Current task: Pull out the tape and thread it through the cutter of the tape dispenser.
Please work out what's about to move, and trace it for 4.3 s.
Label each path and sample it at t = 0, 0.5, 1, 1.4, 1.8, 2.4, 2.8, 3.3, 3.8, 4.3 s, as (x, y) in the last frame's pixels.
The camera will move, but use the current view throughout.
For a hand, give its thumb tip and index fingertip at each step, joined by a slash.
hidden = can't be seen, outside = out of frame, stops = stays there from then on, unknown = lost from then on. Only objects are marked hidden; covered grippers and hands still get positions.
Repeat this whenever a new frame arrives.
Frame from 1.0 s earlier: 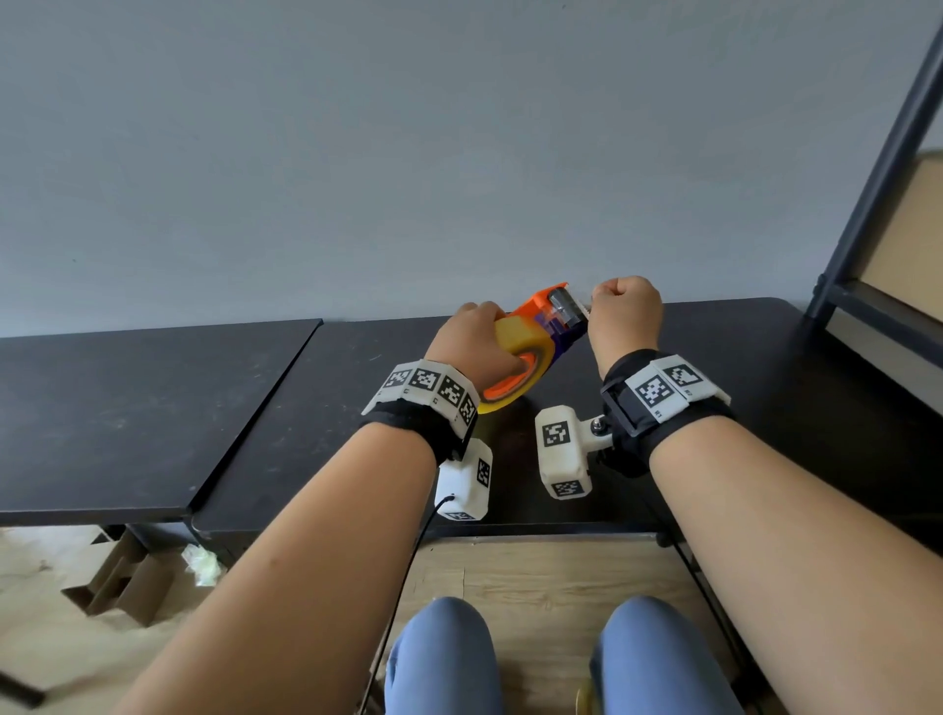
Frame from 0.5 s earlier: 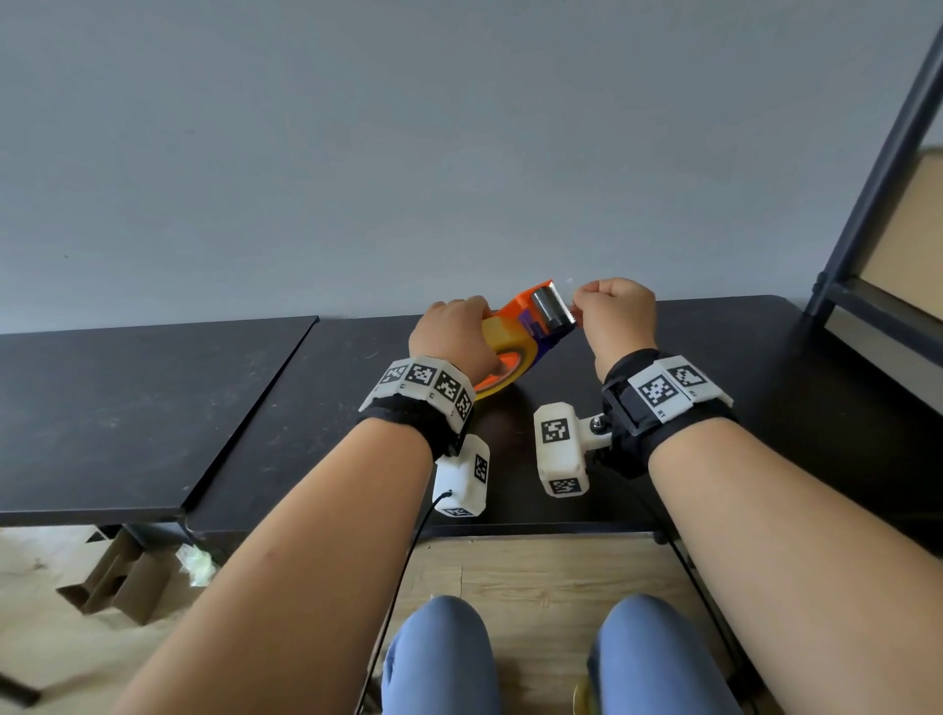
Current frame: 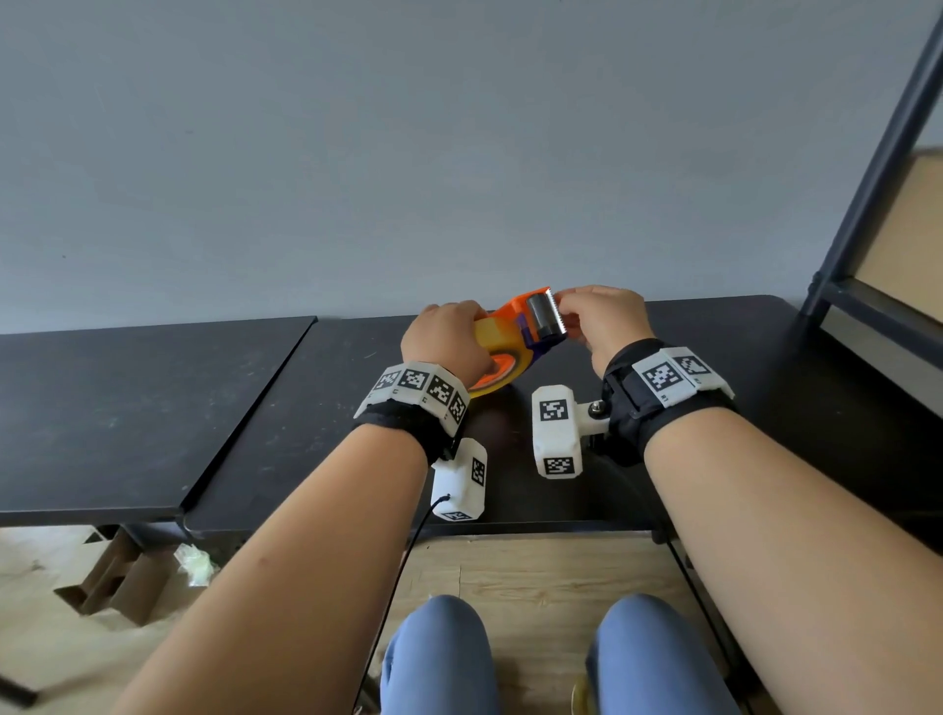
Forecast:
left hand: (496, 358)/(488, 317) (491, 361)/(493, 341) (483, 366)/(493, 314) (476, 356)/(499, 311) (475, 300)/(484, 269) (463, 250)/(467, 275) (446, 260)/(455, 264) (477, 316)/(474, 289) (462, 306)/(470, 313) (434, 304)/(447, 304)
right hand: (563, 311)/(550, 300) (565, 320)/(550, 310) (548, 342)/(524, 314) (538, 382)/(519, 366) (532, 361)/(533, 349) (513, 342)/(513, 345) (492, 327)/(502, 342) (498, 317)/(511, 335) (497, 318)/(515, 338) (505, 349)/(498, 346)

